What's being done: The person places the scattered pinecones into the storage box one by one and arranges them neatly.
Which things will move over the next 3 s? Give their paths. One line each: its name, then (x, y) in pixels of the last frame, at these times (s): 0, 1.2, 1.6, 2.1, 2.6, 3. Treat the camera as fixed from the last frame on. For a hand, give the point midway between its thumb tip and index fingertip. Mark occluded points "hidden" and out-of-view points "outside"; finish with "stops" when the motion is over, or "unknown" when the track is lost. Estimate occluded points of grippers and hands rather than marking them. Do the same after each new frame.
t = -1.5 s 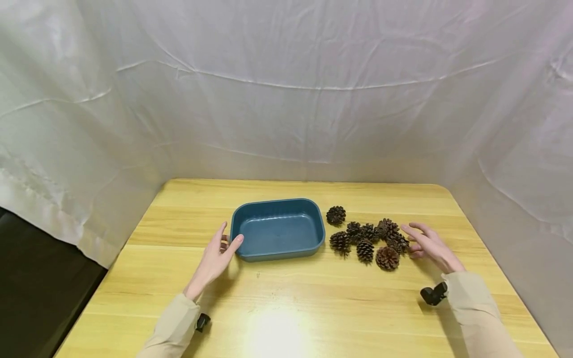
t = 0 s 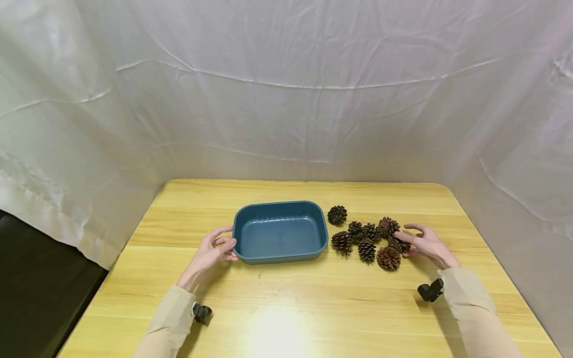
brown pinecone: (399, 244) (404, 230) (400, 222) (387, 218) (370, 213) (355, 209)
right hand: (401, 230) (402, 225) (402, 216) (387, 211) (370, 207) (355, 203)

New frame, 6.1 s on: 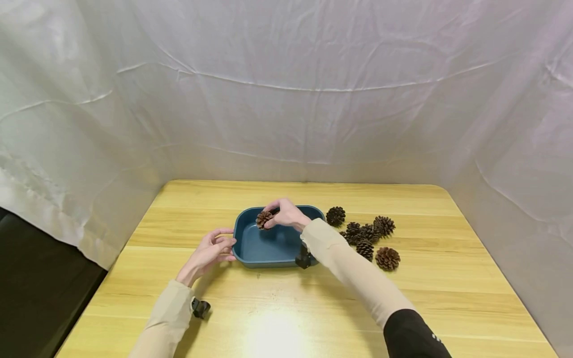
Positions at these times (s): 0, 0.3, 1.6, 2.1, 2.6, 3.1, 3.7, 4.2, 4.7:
brown pinecone: (265, 220) (260, 223) (254, 229) stops
right hand: (265, 220) (261, 222) (254, 226) (254, 224) (254, 222) (254, 222) (254, 222) (257, 222) (263, 217)

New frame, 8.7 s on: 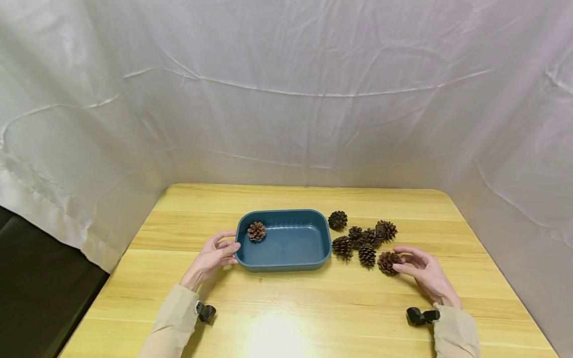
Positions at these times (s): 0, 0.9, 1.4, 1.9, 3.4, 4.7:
large reddish-brown pinecone: (389, 264) (389, 263) (389, 261) (388, 258) (379, 229) (335, 206)
right hand: (396, 259) (395, 261) (395, 259) (396, 254) (384, 223) (339, 201)

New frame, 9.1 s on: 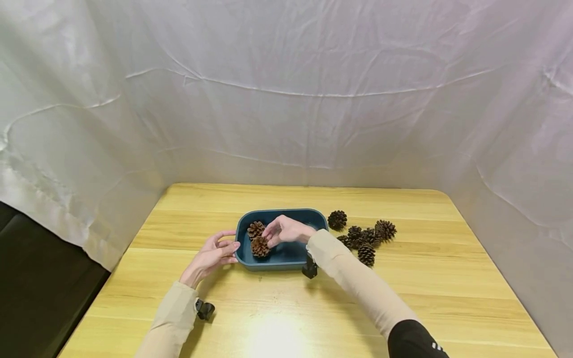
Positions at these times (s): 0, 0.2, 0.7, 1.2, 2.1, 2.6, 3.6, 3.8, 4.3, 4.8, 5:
right hand: (267, 243) (267, 244) (267, 247) (266, 249) (263, 248) (262, 248) (262, 247) (263, 246) (267, 243) (277, 236) (284, 231)

